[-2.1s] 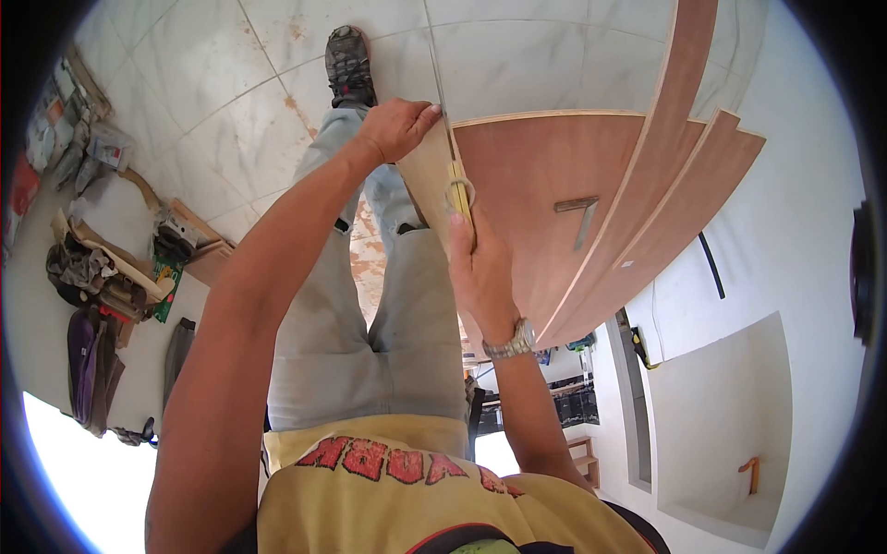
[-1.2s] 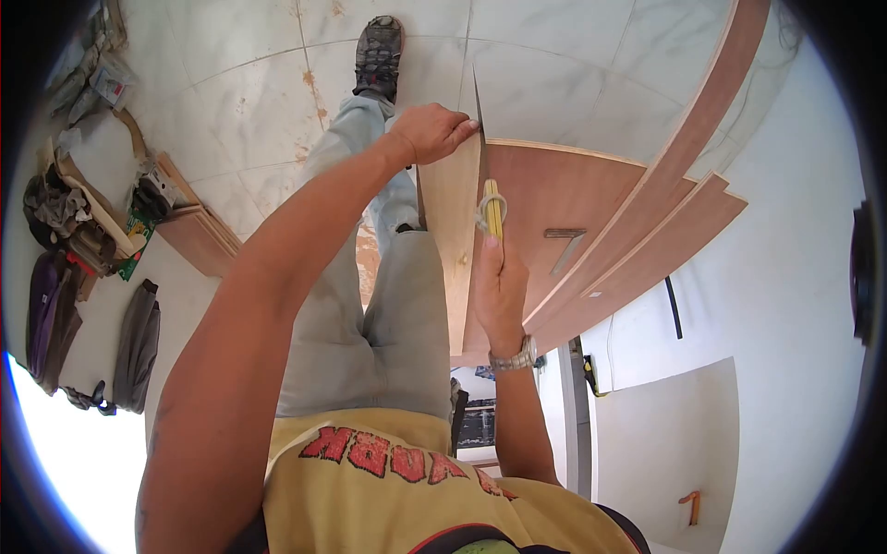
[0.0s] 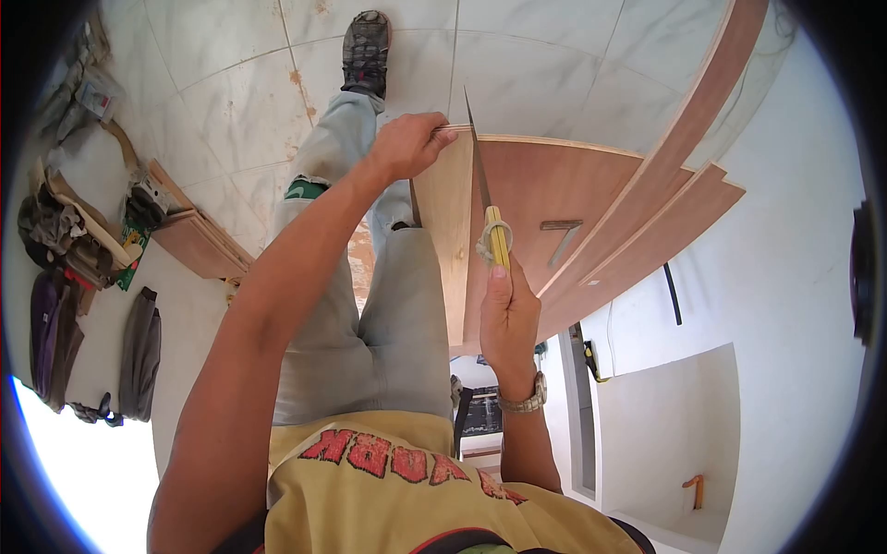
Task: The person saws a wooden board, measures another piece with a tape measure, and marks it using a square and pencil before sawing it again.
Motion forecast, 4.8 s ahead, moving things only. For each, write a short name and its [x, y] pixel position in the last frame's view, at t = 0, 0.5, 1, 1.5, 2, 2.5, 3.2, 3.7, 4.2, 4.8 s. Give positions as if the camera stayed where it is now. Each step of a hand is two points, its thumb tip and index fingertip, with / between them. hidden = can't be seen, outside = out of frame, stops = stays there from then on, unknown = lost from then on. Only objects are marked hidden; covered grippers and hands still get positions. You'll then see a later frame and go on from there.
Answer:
yellow-handled hand saw: [492, 215] [489, 159] [475, 128] [486, 158] [486, 198] [481, 149] [497, 209] [482, 151] [481, 139] [503, 230]
right hand: [495, 269]/[493, 254] [498, 196]/[491, 207] [487, 172]/[482, 196] [496, 200]/[489, 225] [498, 234]/[488, 253] [488, 186]/[483, 203] [506, 245]/[492, 253] [488, 185]/[482, 195] [484, 167]/[482, 179] [511, 278]/[498, 278]

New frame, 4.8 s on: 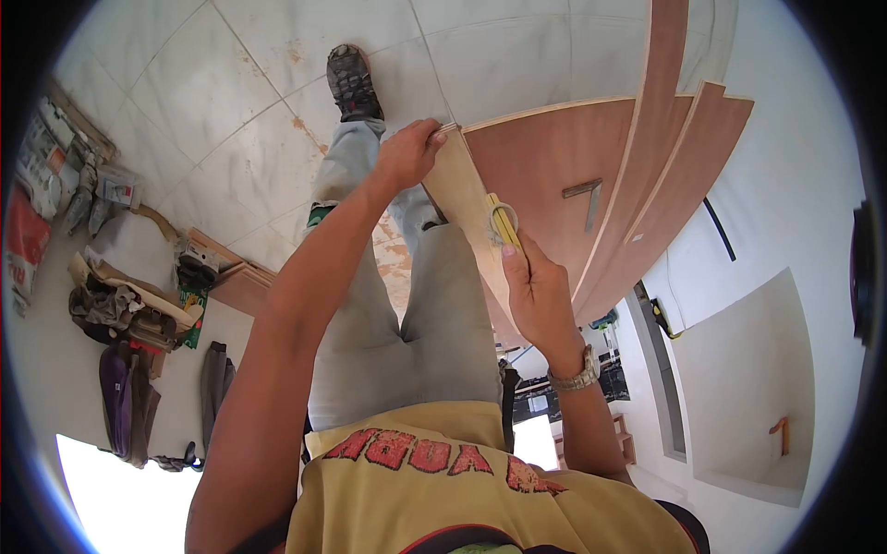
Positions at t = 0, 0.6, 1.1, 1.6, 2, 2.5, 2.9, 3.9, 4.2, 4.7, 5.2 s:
yellow-handled hand saw: [495, 205] [477, 150] [489, 177] [488, 194] [496, 200] [482, 150] [481, 131] [481, 214] [492, 211] [500, 157] [500, 182]
plywood plank with one pale face: [468, 215] [471, 213] [471, 213] [465, 205] [471, 210] [473, 218] [483, 230] [506, 266] [521, 264] [535, 267] [537, 271]
left hand: [441, 136]/[437, 132] [442, 136]/[436, 133] [442, 136]/[434, 133] [443, 138]/[437, 132] [443, 136]/[435, 135] [443, 138]/[438, 132] [444, 139]/[438, 133] [446, 126]/[442, 119] [450, 132]/[443, 129] [452, 131]/[452, 128] [446, 135]/[466, 119]
right hand: [511, 246]/[506, 251] [498, 178]/[496, 193] [511, 212]/[504, 213] [507, 230]/[504, 237] [521, 235]/[515, 246] [505, 173]/[499, 193] [501, 150]/[497, 179] [500, 279]/[497, 257] [522, 274]/[520, 257] [526, 185]/[514, 187] [537, 201]/[511, 222]

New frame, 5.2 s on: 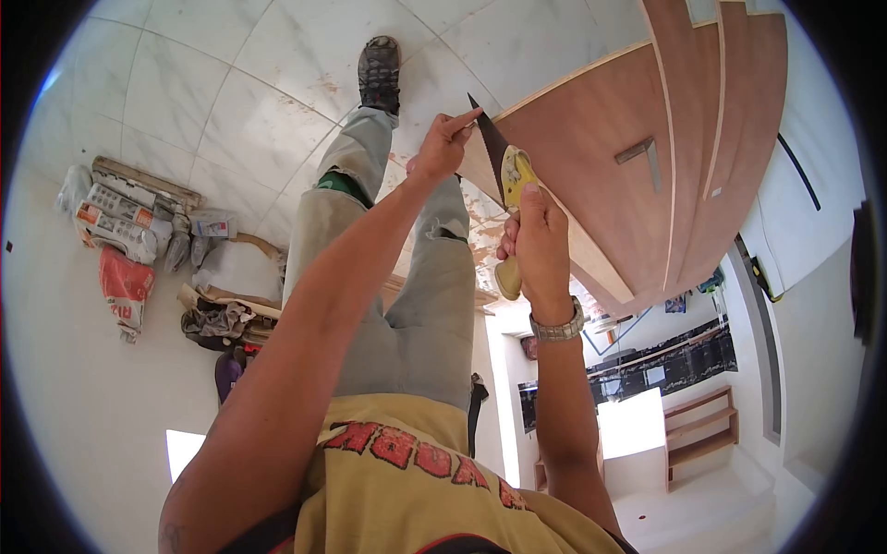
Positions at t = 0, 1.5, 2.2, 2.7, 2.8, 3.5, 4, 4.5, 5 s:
yellow-handled hand saw: [511, 169] [634, 244] [638, 225] stops
plywood plank with one pale face: [577, 247] [567, 238] [553, 242] [586, 249] [588, 247] [588, 234] stops
long reddish plywood strip: [678, 48] [678, 48] [678, 48] [678, 48] [678, 48] [678, 48] [626, 27] [629, 34] [642, 46]
left hand: [467, 131]/[480, 112] [463, 136]/[445, 123] [475, 150]/[455, 148] [454, 141]/[455, 106] [464, 137]/[468, 103] [529, 151]/[546, 136] [637, 16]/[686, 39] outside [221, 142]/[243, 94]
right hand: [530, 185]/[511, 209] [621, 238]/[632, 245] [589, 265]/[578, 264] [588, 258]/[589, 256] [590, 253]/[589, 249] [729, 403]/[733, 385] [785, 479]/[799, 457] [692, 506]/[704, 497] [228, 332]/[225, 313]

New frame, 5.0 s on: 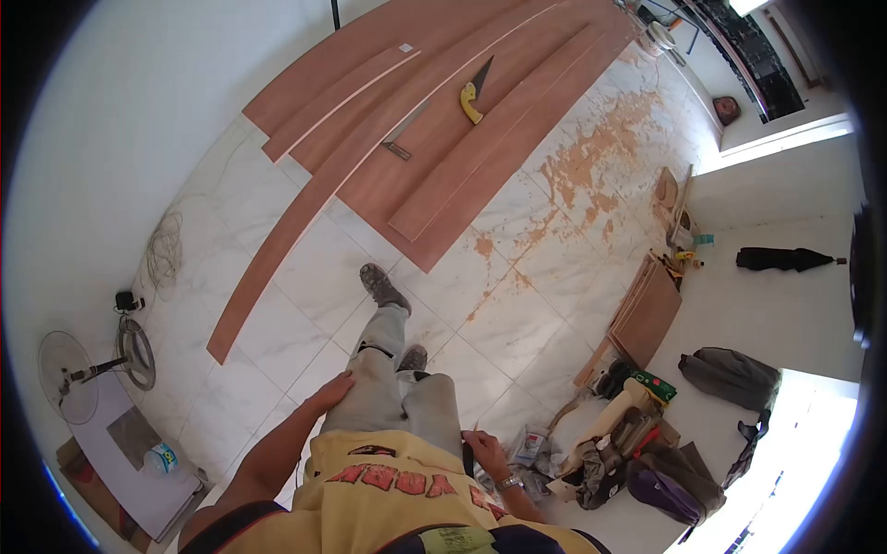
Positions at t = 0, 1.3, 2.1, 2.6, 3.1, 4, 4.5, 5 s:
tape measure with green blade: hidden hidden [271, 348] [286, 314] [249, 332] [200, 381] stops
yellow pencil: [477, 427] hidden [296, 195] [270, 220] [261, 275] [332, 144] [337, 142] [345, 130]
left hand: [352, 378]/[351, 369] [285, 421]/[286, 417] [264, 338]/[270, 329] [290, 308]/[281, 300] [251, 340]/[249, 334] [201, 372]/[202, 372] stops
right hand: [466, 434]/[463, 431] [361, 394]/[367, 384] [323, 212]/[296, 196] [291, 246]/[272, 222] [270, 282]/[270, 280] [333, 151]/[332, 150] [335, 147]/[334, 146] [344, 137]/[343, 136]

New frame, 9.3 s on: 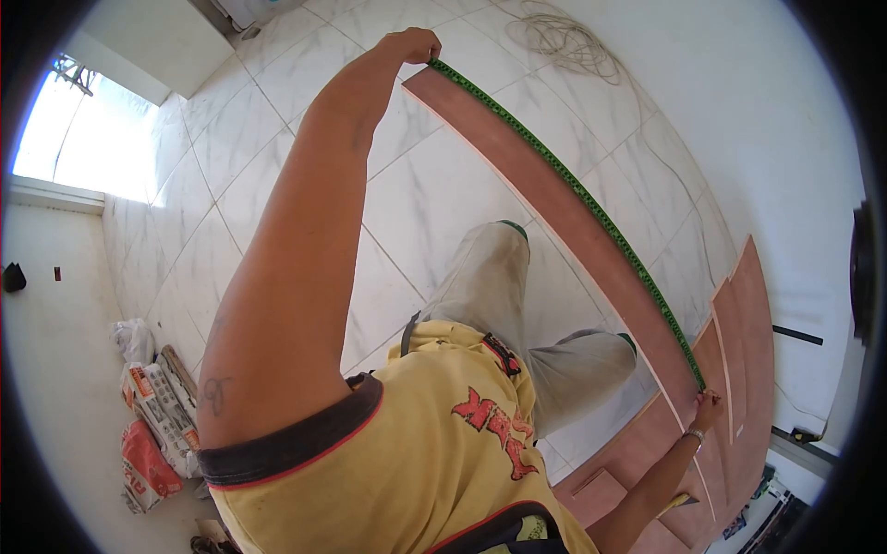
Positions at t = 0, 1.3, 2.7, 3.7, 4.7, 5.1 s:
tape measure with green blade: [425, 58] [394, 72] [408, 74] [462, 108] [346, 80] [389, 218]
yellow pencil: [715, 397] [701, 423] [703, 415] [699, 420] [695, 463] [683, 459]
left hand: [419, 56]/[432, 59] [392, 73]/[400, 76] [395, 68]/[399, 71] [391, 61]/[391, 66] [357, 80]/[361, 80] [409, 209]/[406, 215]
right hand: [710, 389]/[708, 388] [704, 415]/[698, 412] [700, 404]/[698, 404] [696, 410]/[695, 411] [698, 454]/[696, 454] [687, 457]/[685, 453]

